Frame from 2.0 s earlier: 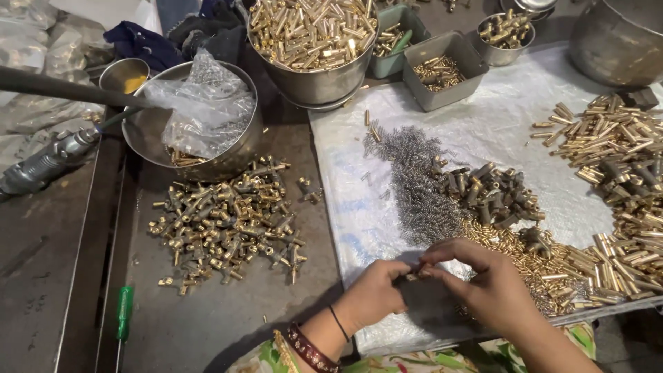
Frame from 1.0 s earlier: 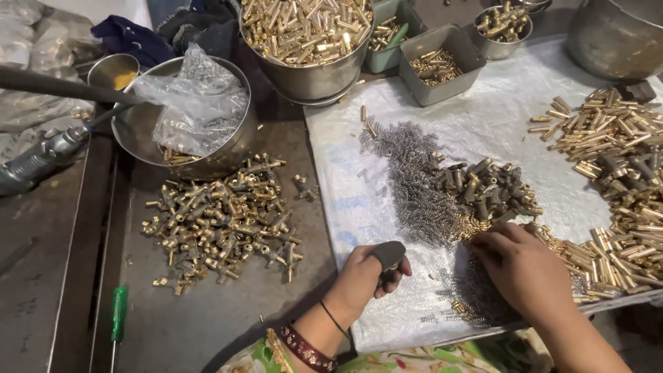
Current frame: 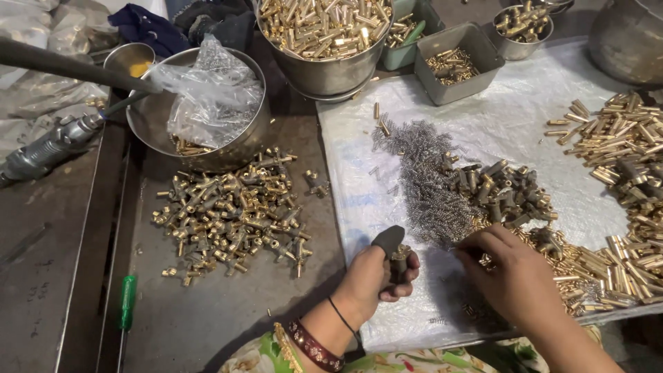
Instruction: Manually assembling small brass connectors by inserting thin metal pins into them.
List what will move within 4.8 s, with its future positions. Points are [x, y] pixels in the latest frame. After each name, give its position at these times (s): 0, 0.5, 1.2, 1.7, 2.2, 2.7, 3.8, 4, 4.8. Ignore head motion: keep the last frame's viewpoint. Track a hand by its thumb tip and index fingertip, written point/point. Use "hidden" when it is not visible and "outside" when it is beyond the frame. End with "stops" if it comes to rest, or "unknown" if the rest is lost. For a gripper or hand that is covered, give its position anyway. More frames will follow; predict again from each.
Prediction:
brass connector body: [547, 241] [547, 241] [547, 241] [430, 269] [416, 254] [424, 267] [409, 262] [407, 264] [420, 270]
left hand: [397, 231]/[409, 265] [402, 243]/[411, 267] [405, 246]/[407, 272] [435, 289]/[441, 268] [419, 268]/[414, 255] [425, 282]/[427, 259] [421, 275]/[432, 268] [422, 279]/[432, 271] [419, 289]/[431, 270]
right hand: [457, 258]/[462, 248] [417, 273]/[416, 260] [543, 242]/[554, 234] [459, 262]/[461, 251] [464, 291]/[458, 273] [458, 270]/[452, 260] [586, 254]/[590, 243] [571, 236]/[584, 236] [441, 256]/[435, 247]

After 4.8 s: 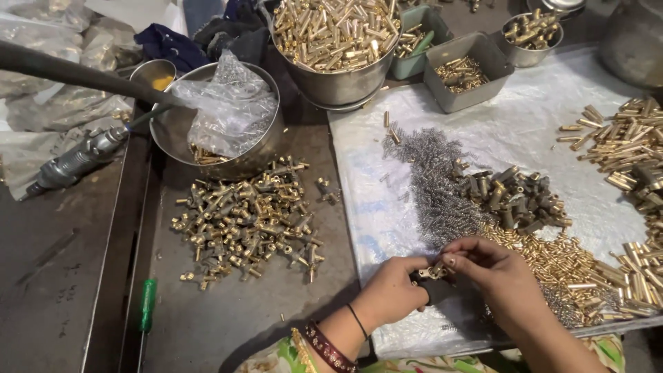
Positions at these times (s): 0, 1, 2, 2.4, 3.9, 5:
brass connector body: [432, 273] [413, 268] [408, 266] [403, 265] [404, 264] [401, 275]
left hand: [431, 293]/[444, 273] [418, 245]/[429, 272] [406, 234]/[422, 267] [401, 233]/[412, 266] [406, 245]/[417, 261] [403, 235]/[411, 262]
right hand: [453, 260]/[448, 251] [464, 276]/[464, 260] [484, 261]/[483, 251] [466, 251]/[467, 238] [472, 263]/[470, 248] [417, 268]/[416, 258]

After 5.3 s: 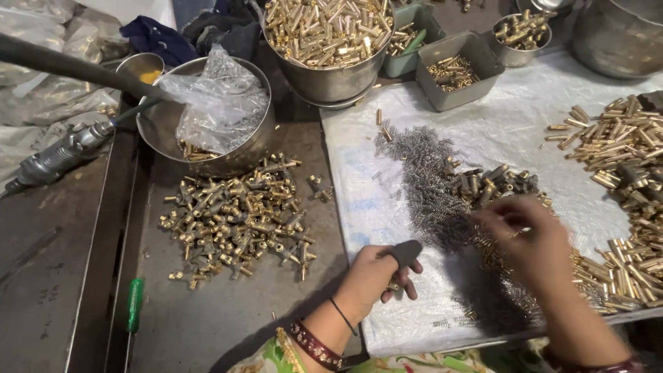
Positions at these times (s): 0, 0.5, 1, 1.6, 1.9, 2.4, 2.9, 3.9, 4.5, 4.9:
brass connector body: [396, 287] [396, 289] [397, 291] [407, 302] [408, 305] hidden hidden [393, 297] [390, 292] hidden
brass connector body: hidden [431, 252] [413, 249] [423, 267] [428, 268] [422, 269] [423, 274] [408, 276] [403, 267] [401, 282]
left hand: [406, 248]/[412, 271] [429, 280]/[433, 256] [412, 259]/[423, 245] [432, 285]/[440, 262] [436, 284]/[445, 269] [429, 285]/[444, 277] [424, 294]/[440, 275] [416, 254]/[426, 274] [397, 239]/[408, 265] [401, 254]/[411, 265]
right hand: [480, 223]/[482, 214] [461, 250]/[465, 226] [473, 263]/[482, 250] [450, 277]/[451, 267] [475, 270]/[471, 262] [590, 251]/[607, 243] [451, 264]/[449, 258] [515, 231]/[517, 222] [423, 274]/[420, 260] [420, 276]/[420, 263]

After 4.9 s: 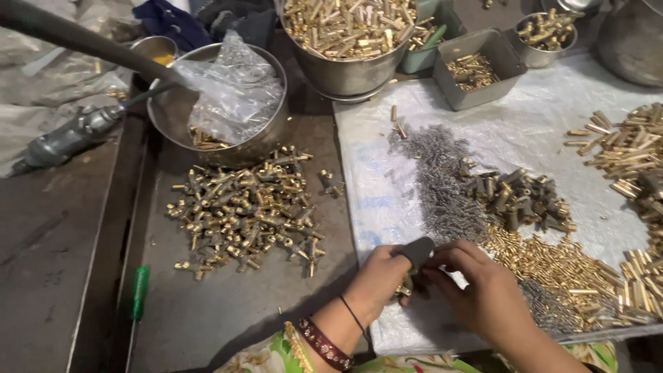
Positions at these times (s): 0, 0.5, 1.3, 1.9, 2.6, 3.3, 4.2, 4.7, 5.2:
brass connector body: hidden hidden [551, 216] [434, 264] [436, 264] [441, 270] [431, 266] [428, 257] [438, 272]
left hand: [411, 252]/[421, 263] [258, 190]/[257, 173] [424, 262]/[440, 264] [435, 282]/[448, 270] [434, 284]/[452, 274] [432, 290]/[455, 274] [428, 289]/[438, 270] [426, 277]/[435, 262] [435, 292]/[445, 275]
right hand: [432, 274]/[432, 261] [529, 240]/[526, 232] [564, 207]/[569, 199] [484, 275]/[489, 261] [487, 282]/[480, 262] [484, 267]/[480, 249] [415, 197]/[410, 186] [419, 193]/[409, 179] [399, 189]/[388, 174]

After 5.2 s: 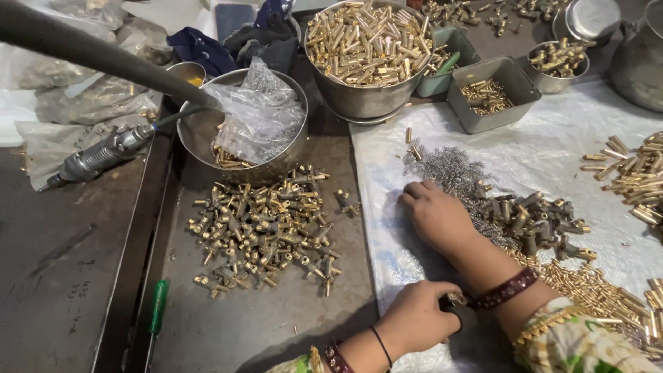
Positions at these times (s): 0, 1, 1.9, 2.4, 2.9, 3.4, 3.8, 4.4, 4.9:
brass connector body: [455, 298] [441, 280] [444, 283] [435, 274] [457, 297] [455, 298] [443, 300] [437, 294] [436, 300]
left hand: [452, 319]/[462, 301] [454, 301]/[464, 285] [453, 305]/[468, 289] [457, 289]/[464, 279] [450, 320]/[466, 302] [451, 321]/[460, 314] [448, 283]/[456, 309] [441, 265]/[452, 302] [433, 274]/[442, 295]
right hand: [414, 212]/[403, 197] [475, 306]/[472, 278] [623, 277]/[620, 264] [625, 282]/[640, 278] [487, 288]/[474, 271] [474, 297]/[472, 286] [520, 282]/[516, 267] [491, 298]/[488, 283] [459, 302]/[461, 290]

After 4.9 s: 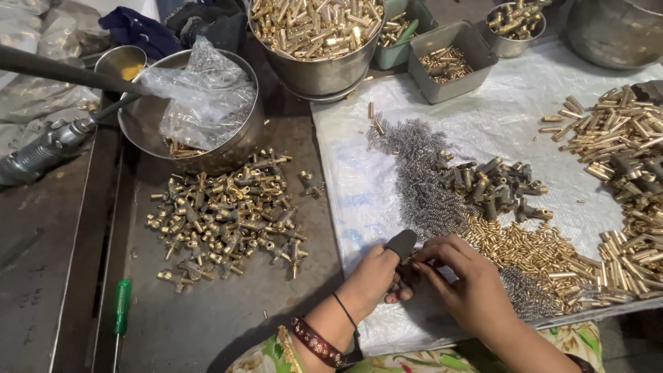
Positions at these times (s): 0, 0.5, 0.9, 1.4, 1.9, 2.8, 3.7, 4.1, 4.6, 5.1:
brass connector body: [404, 271] [381, 255] hidden hidden hidden hidden hidden hidden hidden hidden
brass connector body: [532, 213] [532, 213] [531, 213] [412, 252] [427, 261] [418, 260] [421, 270] [423, 265] [425, 272] [435, 284]
left hand: [400, 246]/[410, 266] [371, 220]/[383, 232] [424, 257]/[421, 289] [419, 277]/[439, 263] [427, 280]/[436, 265] [421, 283]/[433, 270] [429, 285]/[426, 271] [422, 287]/[433, 270] [423, 294]/[440, 278] [432, 288]/[438, 287]
right hand: [423, 270]/[425, 258] [416, 296]/[405, 277] [539, 222]/[542, 200] [460, 273]/[463, 257] [456, 261]/[451, 243] [567, 261]/[569, 250] [447, 261]/[435, 245] [443, 266]/[435, 250] [446, 262]/[444, 250] [443, 266]/[440, 241]

